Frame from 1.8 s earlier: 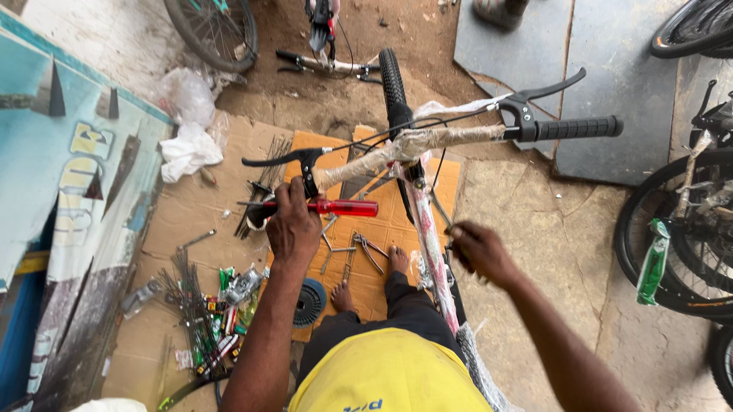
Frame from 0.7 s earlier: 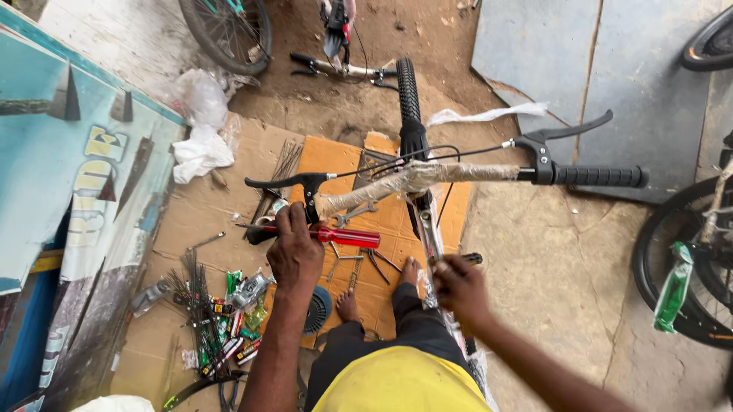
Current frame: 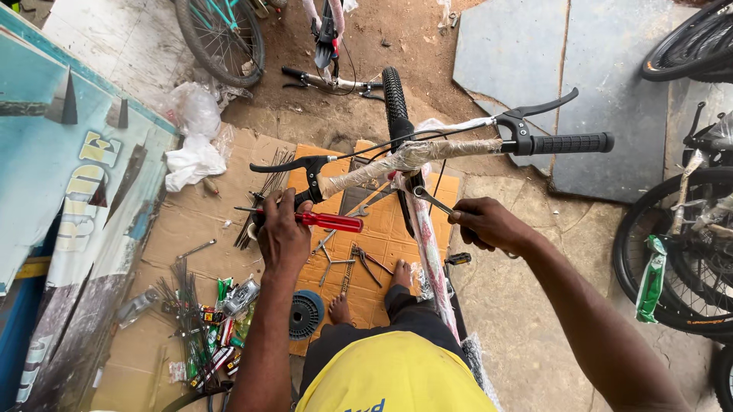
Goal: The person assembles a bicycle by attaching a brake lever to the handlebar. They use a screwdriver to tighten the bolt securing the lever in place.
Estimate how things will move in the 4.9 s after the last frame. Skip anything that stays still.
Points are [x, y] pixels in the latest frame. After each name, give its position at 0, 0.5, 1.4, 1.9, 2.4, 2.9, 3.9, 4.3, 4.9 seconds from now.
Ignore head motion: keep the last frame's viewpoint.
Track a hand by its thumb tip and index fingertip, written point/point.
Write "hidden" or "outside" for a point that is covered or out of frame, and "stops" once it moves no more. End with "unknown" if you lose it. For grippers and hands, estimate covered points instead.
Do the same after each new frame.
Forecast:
pink bicycle in plastic wrapping: [421, 227] [423, 226] [415, 235] [416, 232] [414, 229] [420, 232] [420, 232] [420, 241] [420, 234]
red-handled screwdriver: [309, 219] [326, 205] [353, 186] [358, 173] [356, 187] [354, 227] [407, 215] [407, 217] [414, 208]
silver ring wrench: [455, 214] [445, 229] [424, 236] [420, 238] [427, 226] [430, 227] [439, 230] stops
black and chrome bicycle bell: hidden hidden hidden hidden hidden [362, 250] [375, 265] [296, 213] [297, 206]
small clear plastic bag: hidden hidden hidden hidden hidden [362, 251] [376, 263] [297, 212] [297, 205]
left hand: [309, 203]/[290, 189] [328, 198]/[302, 193] [336, 190]/[329, 188] [340, 178]/[338, 164] [351, 191]/[335, 177] [350, 209]/[350, 197] [354, 236]/[382, 244] [314, 209]/[298, 200] [322, 222]/[302, 181]
right hand: [457, 213]/[456, 226] [447, 230]/[440, 243] [435, 244]/[425, 249] [429, 250]/[418, 263] [436, 231]/[428, 246] [438, 231]/[427, 241] [429, 240]/[428, 247] [428, 238]/[430, 250] [435, 224]/[424, 244]

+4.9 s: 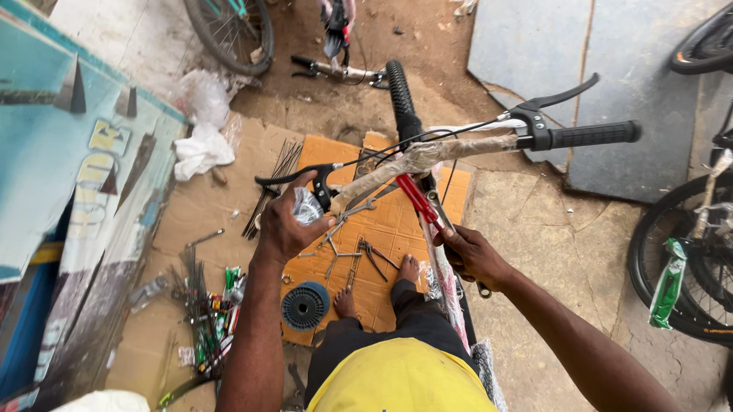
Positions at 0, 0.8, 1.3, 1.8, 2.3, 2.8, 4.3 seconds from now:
pink bicycle in plastic wrapping: [433, 238] [433, 237] [433, 233] [428, 239] [433, 226] [440, 199] [437, 245]
red-handled screwdriver: [427, 212] [429, 215] [399, 212] [422, 221] [426, 208] [424, 210] [426, 219]
silver ring wrench: [454, 237] [455, 239] [412, 230] [451, 233] [454, 223] [437, 221] [452, 238]
black and chrome bicycle bell: [306, 207] [322, 208] [309, 206] [311, 205] [316, 200] [325, 205] [320, 216]
small clear plastic bag: [306, 206] [322, 207] [309, 204] [311, 204] [316, 199] [325, 204] [320, 215]
left hand: [331, 225]/[312, 181] [341, 217]/[333, 182] [332, 219]/[323, 192] [333, 217]/[326, 184] [334, 204]/[324, 178] [345, 207]/[331, 178] [339, 220]/[328, 191]
right hand: [448, 230]/[437, 249] [450, 239]/[441, 258] [403, 240]/[389, 250] [453, 234]/[445, 254] [453, 223]/[451, 244] [430, 234]/[420, 244] [445, 234]/[436, 253]

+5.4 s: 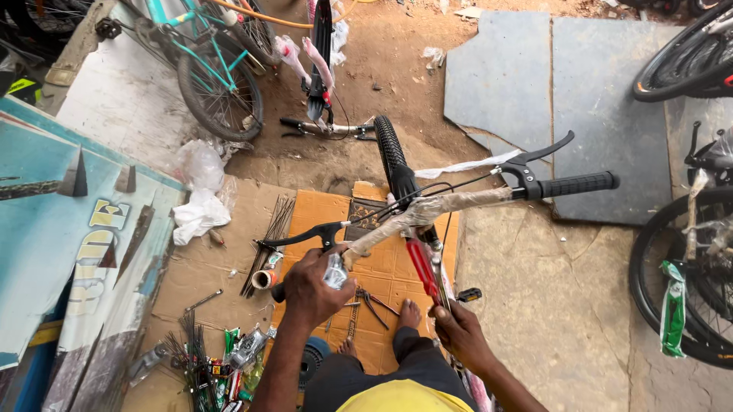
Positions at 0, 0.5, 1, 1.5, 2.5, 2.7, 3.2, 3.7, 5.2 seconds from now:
pink bicycle in plastic wrapping: [435, 278] [330, 251] [342, 236] [357, 126] [390, 57] [390, 57] [391, 101] [386, 77] [393, 213]
red-handled screwdriver: [428, 283] [344, 148] [372, 137] [366, 140] [384, 147] [365, 155] [356, 176] [355, 165] [358, 238]
silver ring wrench: [443, 292] [358, 159] [383, 153] [373, 160] [357, 210] [329, 184] [324, 109] [345, 127] [352, 172]
black and chrome bicycle bell: [334, 272] [307, 270] [290, 189] [335, 138] [385, 137] [370, 145] [367, 144] [363, 143] hidden
small clear plastic bag: [334, 271] [307, 269] [291, 188] [335, 138] hidden hidden hidden [363, 142] hidden
left hand: [352, 285]/[344, 249] [329, 277]/[322, 263] [299, 198]/[305, 195] [356, 125]/[370, 135] [366, 143]/[381, 153] [354, 149]/[365, 161] [344, 163]/[354, 173] [346, 152]/[349, 167] [347, 212]/[354, 225]
right hand: [440, 313]/[432, 321] [353, 166]/[362, 176] [365, 169]/[371, 171] [356, 166]/[360, 176] [357, 198]/[366, 201] [334, 179]/[341, 186] [326, 108]/[331, 108] [343, 132]/[346, 145] [372, 145]/[372, 154]

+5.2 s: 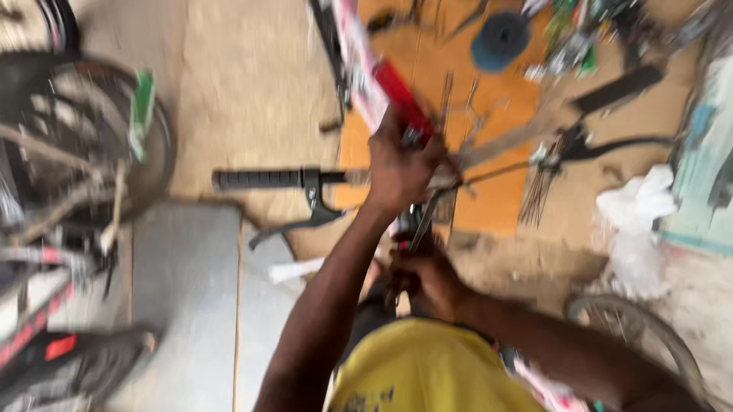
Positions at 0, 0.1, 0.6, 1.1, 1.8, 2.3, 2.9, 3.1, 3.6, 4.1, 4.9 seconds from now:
pink bicycle in plastic wrapping: [369, 97] [352, 135] [335, 133] [373, 175] [359, 130] [310, 102] [329, 78] [333, 80] [327, 74] stops
red-handled screwdriver: [415, 114] [392, 154] [374, 138] [382, 152] [405, 143] [321, 184] [310, 153] [320, 156] [369, 134] [280, 286] [254, 205]
silver ring wrench: [421, 229] [379, 258] [430, 284] hidden hidden hidden hidden hidden [351, 241] hidden hidden
black and chrome bicycle bell: hidden hidden [366, 154] [384, 183] [349, 211] [315, 237] [305, 192] [312, 194] [335, 153] [315, 90] [312, 158]
small clear plastic bag: hidden hidden hidden hidden hidden hidden [305, 193] [312, 196] [335, 153] [315, 93] [309, 159]
left hand: [431, 152]/[420, 136] [415, 150]/[410, 122] [396, 156]/[383, 141] [397, 158]/[381, 143] [430, 153]/[408, 146] [345, 218]/[335, 213] [326, 171]/[316, 160] [338, 170]/[331, 155] [371, 127]/[382, 120] [347, 49]/[354, 76] [345, 131]/[352, 161]
right hand: [393, 267]/[393, 257] [376, 253]/[380, 260] [422, 266]/[419, 276] [385, 336]/[407, 313] [441, 269]/[459, 249] [439, 239]/[449, 229] [445, 221]/[421, 184] [448, 217]/[424, 185] [344, 220]/[372, 207] [247, 406]/[266, 346] [282, 173]/[300, 185]

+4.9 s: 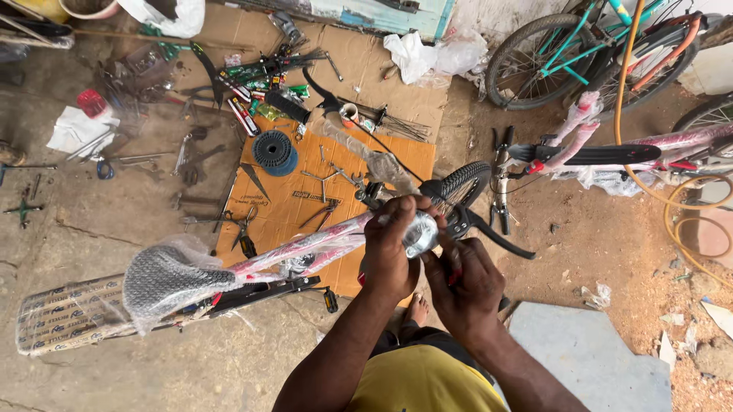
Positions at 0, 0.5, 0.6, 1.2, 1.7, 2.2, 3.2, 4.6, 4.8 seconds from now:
red-handled screwdriver: [455, 275] [565, 289] [498, 298] [465, 312] [443, 321] [472, 317] [391, 341] [615, 390] [582, 371]
black and chrome bicycle bell: [417, 232] [437, 211] [456, 230] [440, 248] [472, 284] [507, 278] [417, 294] [596, 366] [569, 346]
small clear plastic bag: [419, 232] [415, 217] [433, 233] [437, 256] [464, 279] [482, 265] [451, 279] [558, 303] [558, 303]
left hand: [402, 203]/[420, 204] [419, 174]/[443, 190] [448, 177]/[466, 201] [462, 216]/[460, 222] [492, 312]/[505, 253] [492, 283]/[495, 263] [434, 262]/[436, 253] [637, 339]/[608, 347] [597, 329]/[579, 336]
right hand: [429, 254]/[441, 237] [527, 261]/[525, 257] [459, 278]/[481, 256] [412, 281]/[428, 300] [463, 292]/[448, 298] [526, 300]/[489, 280] [467, 302]/[425, 280] [574, 385]/[575, 363] [543, 363]/[558, 361]

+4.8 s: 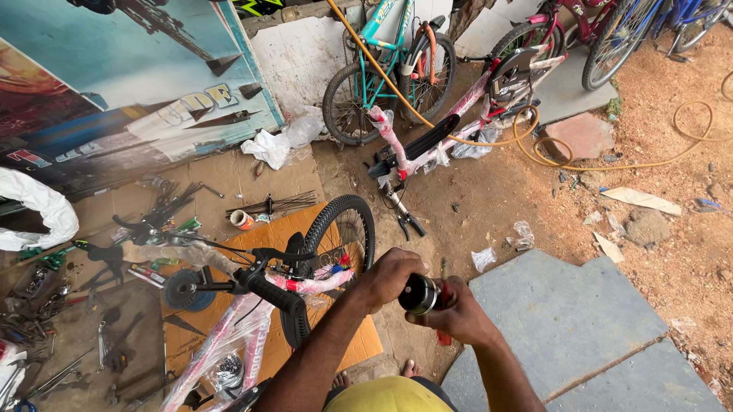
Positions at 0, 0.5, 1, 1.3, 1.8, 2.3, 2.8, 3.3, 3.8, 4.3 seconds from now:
red-handled screwdriver: [443, 307] [426, 308] [437, 320] [417, 352] [353, 391] [347, 338] [344, 333] [336, 334] [347, 339] [369, 322]
black and chrome bicycle bell: [419, 294] [413, 274] [404, 297] [393, 289] [281, 245] [270, 248] [271, 252] [276, 250] [286, 245] [288, 237]
left hand: [425, 267]/[417, 282] [416, 291]/[418, 267] [400, 321]/[397, 278] [400, 324]/[389, 257] [255, 226]/[269, 222] [246, 232]/[262, 227] [249, 238]/[265, 233] [256, 240]/[268, 234] [269, 238]/[274, 227] [274, 230]/[277, 222]
right hand: [414, 320]/[424, 311] [413, 299]/[413, 292] [422, 322]/[414, 309] [406, 309]/[401, 295] outside/[359, 372] [363, 395]/[371, 350] [358, 387]/[367, 350] [352, 383]/[361, 345] [366, 375]/[348, 358] [386, 354]/[391, 328]

